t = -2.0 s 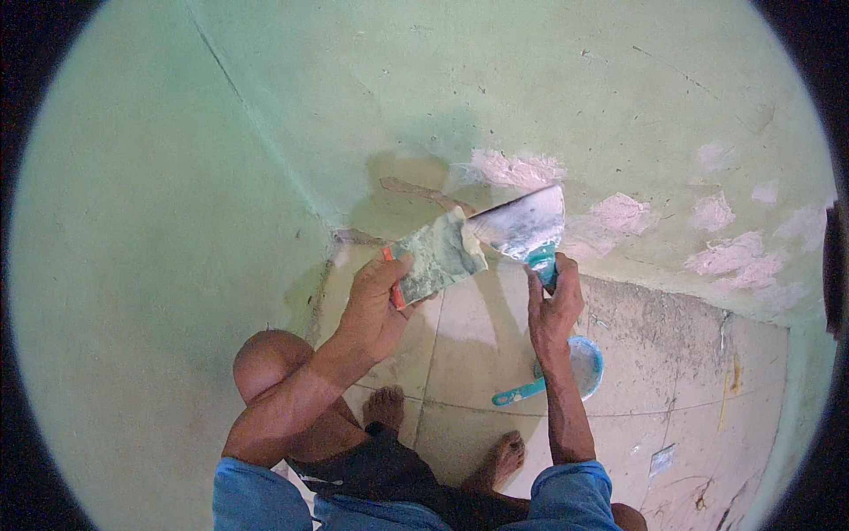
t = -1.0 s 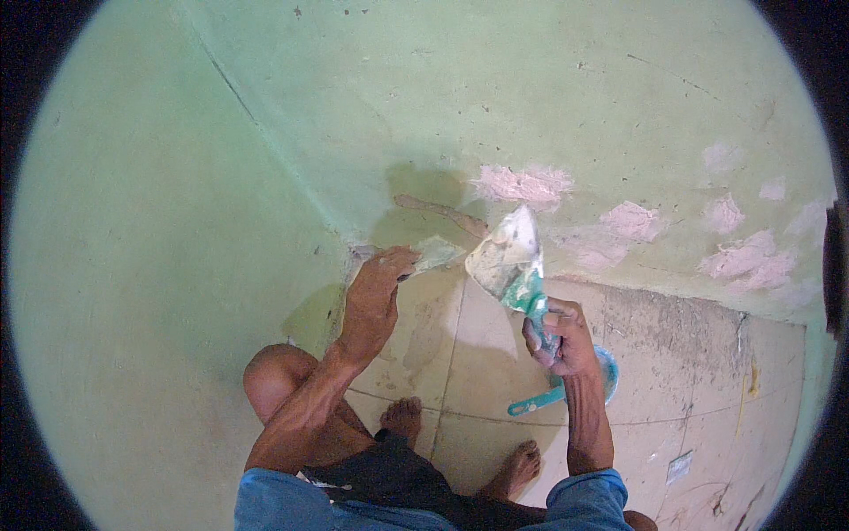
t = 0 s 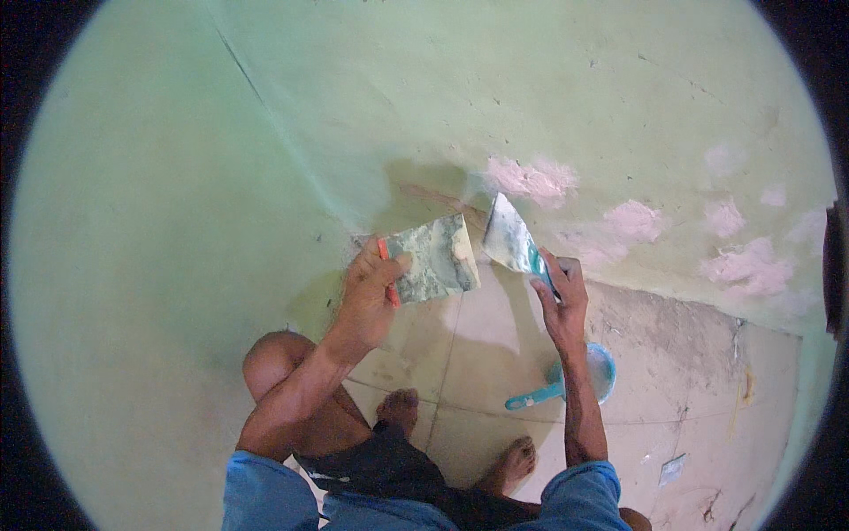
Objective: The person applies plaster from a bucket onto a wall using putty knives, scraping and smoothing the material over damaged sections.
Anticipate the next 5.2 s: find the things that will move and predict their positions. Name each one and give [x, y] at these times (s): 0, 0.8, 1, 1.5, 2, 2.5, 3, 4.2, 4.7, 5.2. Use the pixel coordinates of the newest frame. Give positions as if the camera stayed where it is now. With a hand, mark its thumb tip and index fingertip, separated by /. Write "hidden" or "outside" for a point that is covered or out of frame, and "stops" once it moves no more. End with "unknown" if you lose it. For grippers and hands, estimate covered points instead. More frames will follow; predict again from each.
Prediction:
putty knife with teal handle: [524, 252] [518, 264] [496, 287] [532, 262] [520, 287] [578, 242] [549, 203] [615, 252] [522, 225] [447, 200]
flat scraper with orange grip: [430, 259] [429, 254] [433, 261] [416, 222] [434, 244] [303, 282] [310, 313] [302, 301] [277, 283] [269, 272]
left hand: [405, 260]/[410, 240] [407, 250]/[409, 226] [412, 257]/[415, 232] [398, 240]/[384, 226] [391, 263]/[407, 252] [266, 321]/[253, 310] [283, 382]/[262, 330] [268, 317]/[250, 308] [246, 308]/[237, 293] [245, 288]/[229, 277]
right hand: [533, 288]/[538, 256] [537, 280]/[520, 298] [527, 291]/[511, 310] [537, 304]/[521, 303] [544, 311]/[528, 320] [594, 286]/[593, 250] [583, 250]/[561, 216] [614, 294]/[618, 263] [502, 228]/[532, 221] [417, 212]/[460, 201]

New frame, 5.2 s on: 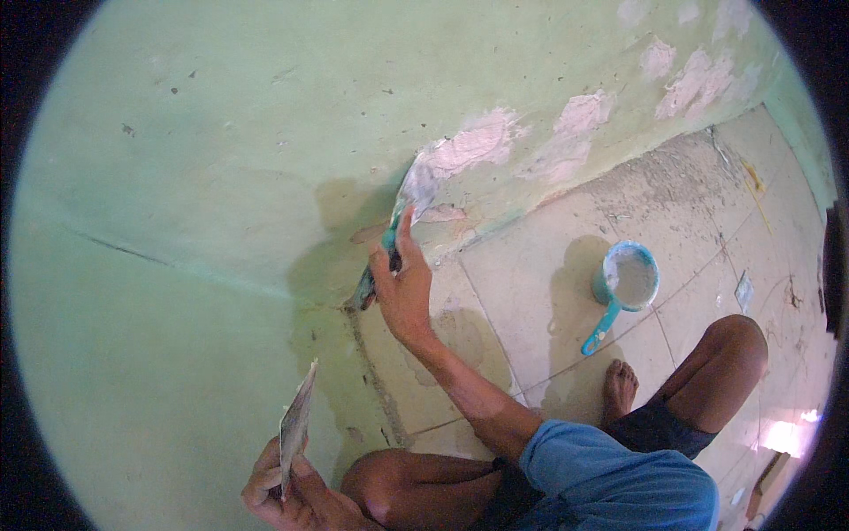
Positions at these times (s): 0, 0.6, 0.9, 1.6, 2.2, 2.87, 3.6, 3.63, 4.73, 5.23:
putty knife with teal handle: [399, 219] [401, 235] [400, 255] [415, 235] [447, 263] [452, 330] [544, 308] [538, 312] [394, 261] [398, 252]
flat scraper with orange grip: [296, 427] [297, 424] [303, 423] [321, 418] [278, 398] [401, 338] [425, 305] [430, 304] [322, 447] [335, 441]
left hand: [288, 461]/[266, 461] [293, 460]/[270, 459] [296, 457]/[273, 458] [326, 447]/[300, 457] [278, 453]/[256, 458] [380, 351]/[383, 343] [412, 327]/[394, 319] [417, 326]/[398, 318] [322, 473]/[298, 474] [329, 465]/[310, 472]
right hand: [379, 252]/[412, 210] [398, 271]/[417, 220] [412, 297]/[417, 245] [432, 272]/[430, 223] [467, 299]/[457, 261] [485, 339]/[456, 312] [569, 300]/[567, 307] [565, 309]/[563, 318] [400, 299]/[399, 254] [407, 285]/[401, 246]

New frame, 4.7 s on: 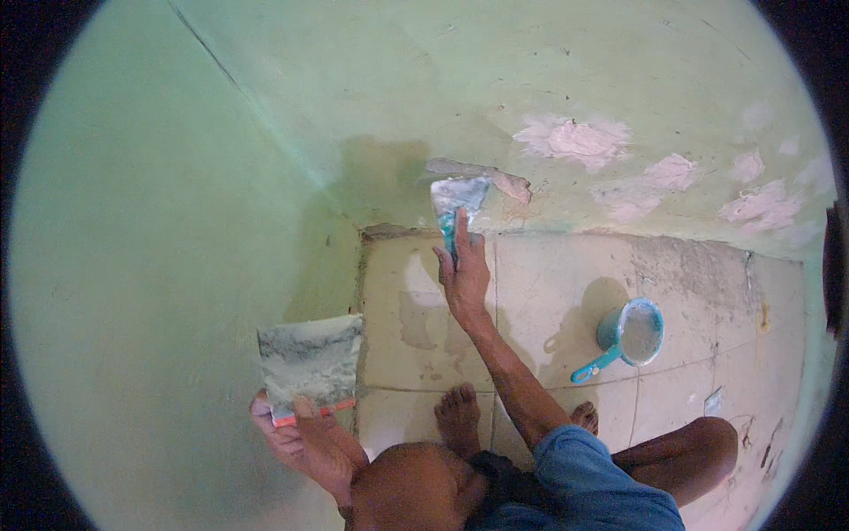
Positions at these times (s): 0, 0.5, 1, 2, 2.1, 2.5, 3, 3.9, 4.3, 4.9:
putty knife with teal handle: [455, 215] [454, 210] [459, 209] [460, 216] [450, 237] [661, 318] [645, 349] [630, 325] [633, 355] [620, 366]
flat scraper with orange grip: [312, 368] [319, 366] [353, 352] [373, 343] [382, 342] [559, 389] [546, 328] [642, 284] [642, 296] [623, 303]
blue plaster bucket with long handle: [635, 332] [635, 332] [635, 332] [635, 332] [635, 332] [635, 332] [633, 328] [628, 331] [639, 340] [628, 349]
left hand: [301, 398]/[269, 388] [302, 391]/[275, 391] [339, 373]/[327, 373] [362, 360]/[355, 361] [360, 361]/[363, 356] [553, 365]/[563, 363] [534, 304]/[548, 308] [630, 258]/[629, 257] [624, 274]/[621, 277] [600, 284]/[601, 280]
right hand: [440, 253]/[465, 211] [445, 245]/[462, 206] [449, 247]/[468, 207] [455, 261]/[466, 216] [473, 276]/[470, 230] [690, 324]/[690, 316] [674, 360]/[667, 353] [648, 348]/[649, 335] [646, 371]/[649, 367] [627, 371]/[616, 385]

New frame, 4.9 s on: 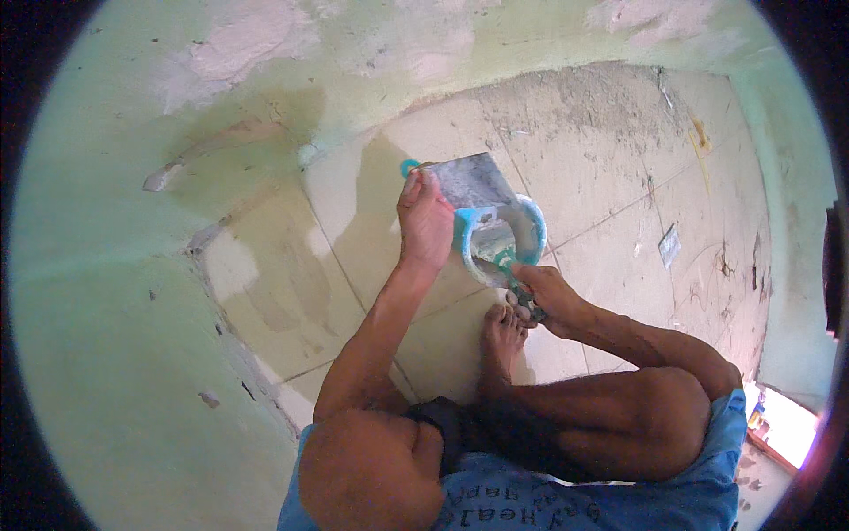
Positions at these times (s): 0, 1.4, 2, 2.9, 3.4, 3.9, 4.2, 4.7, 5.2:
putty knife with teal handle: [504, 262] [555, 207] [548, 199] [521, 215] [380, 206] [289, 185] [284, 172] [302, 201] [290, 210]
flat scraper with orange grip: [470, 183] [428, 208] [382, 172] [355, 301] [311, 373] outside outside outside [233, 436]
blue plaster bucket with long handle: [503, 240] [548, 252] stops
left hand: [422, 173]/[427, 167] [367, 197]/[384, 186] [342, 181]/[341, 169] [340, 321]/[329, 311] [303, 406]/[294, 395] outside outside outside [228, 477]/[209, 460]
right hand: [515, 266]/[507, 287] [569, 227]/[580, 197] [571, 241]/[553, 241] [567, 280]/[548, 280] [382, 233]/[368, 233] [274, 220]/[291, 197] [270, 206]/[292, 182] [294, 235]/[310, 219] [288, 246]/[312, 226]

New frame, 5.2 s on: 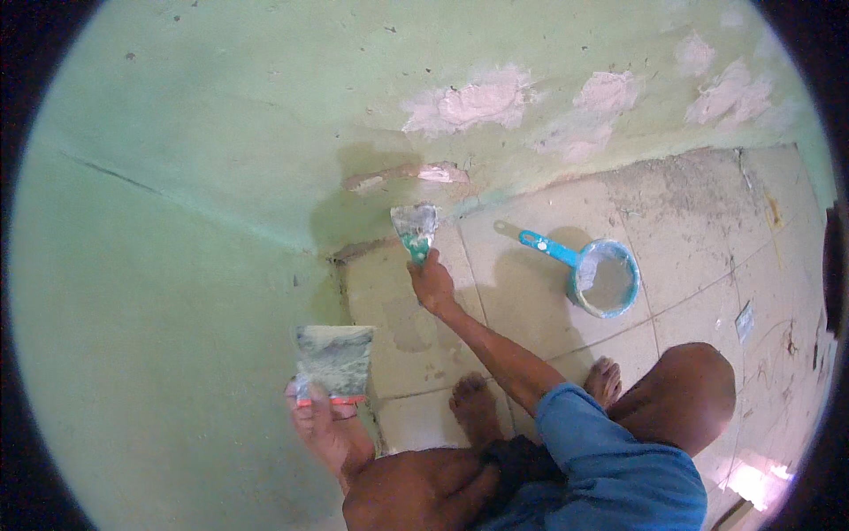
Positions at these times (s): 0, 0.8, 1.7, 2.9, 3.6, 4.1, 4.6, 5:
putty knife with teal handle: [417, 239] [507, 282] [601, 270] [595, 287] [593, 288] [602, 305] [632, 312] [656, 300]
flat scraper with orange grip: [333, 364] [431, 280] [524, 253] [491, 289] [523, 291] [519, 288] [507, 260] [576, 273]
blue plaster bucket with long handle: [604, 277] [604, 277] [604, 277] [590, 289] [591, 297] [596, 313] stops
left hand: [312, 391]/[299, 379] [421, 298]/[409, 288] [497, 246]/[512, 233] [465, 273]/[471, 268] [495, 277]/[500, 288] [492, 278]/[498, 289] [481, 258]/[485, 263] [550, 257]/[556, 260]
right hand: [409, 265]/[430, 255] [534, 277]/[542, 307] [634, 272]/[632, 264] [620, 297]/[618, 291] [597, 307]/[601, 301] [625, 304]/[625, 300] [668, 334]/[663, 320] [690, 324]/[693, 298]

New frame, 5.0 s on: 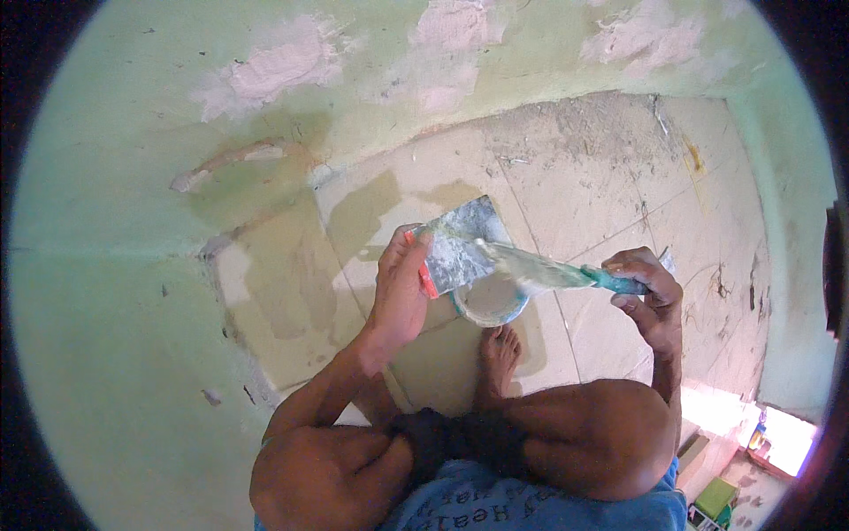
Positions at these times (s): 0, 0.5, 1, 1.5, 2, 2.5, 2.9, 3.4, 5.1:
putty knife with teal handle: [564, 273] [556, 223] [545, 201] [513, 217] [543, 187] [447, 244] [391, 189] [336, 173] [352, 136]
flat scraper with orange grip: [458, 246] [447, 244] [415, 233] [431, 223] [366, 191] [349, 234] [298, 303] [326, 357] [325, 333]
left hand: [423, 231]/[431, 233] [400, 239]/[411, 227] [367, 233]/[381, 221] [387, 226]/[399, 221] [341, 219]/[331, 206] [330, 265]/[322, 257] [293, 330]/[287, 322] [331, 363]/[324, 359] [322, 351]/[314, 347]
right hand: [610, 300]/[613, 271] [587, 253]/[604, 240] [559, 250]/[574, 220] [524, 262]/[538, 230] [574, 244]/[563, 221] [508, 273]/[489, 257] [445, 235]/[434, 208] [364, 196]/[370, 183] [375, 148]/[398, 157]

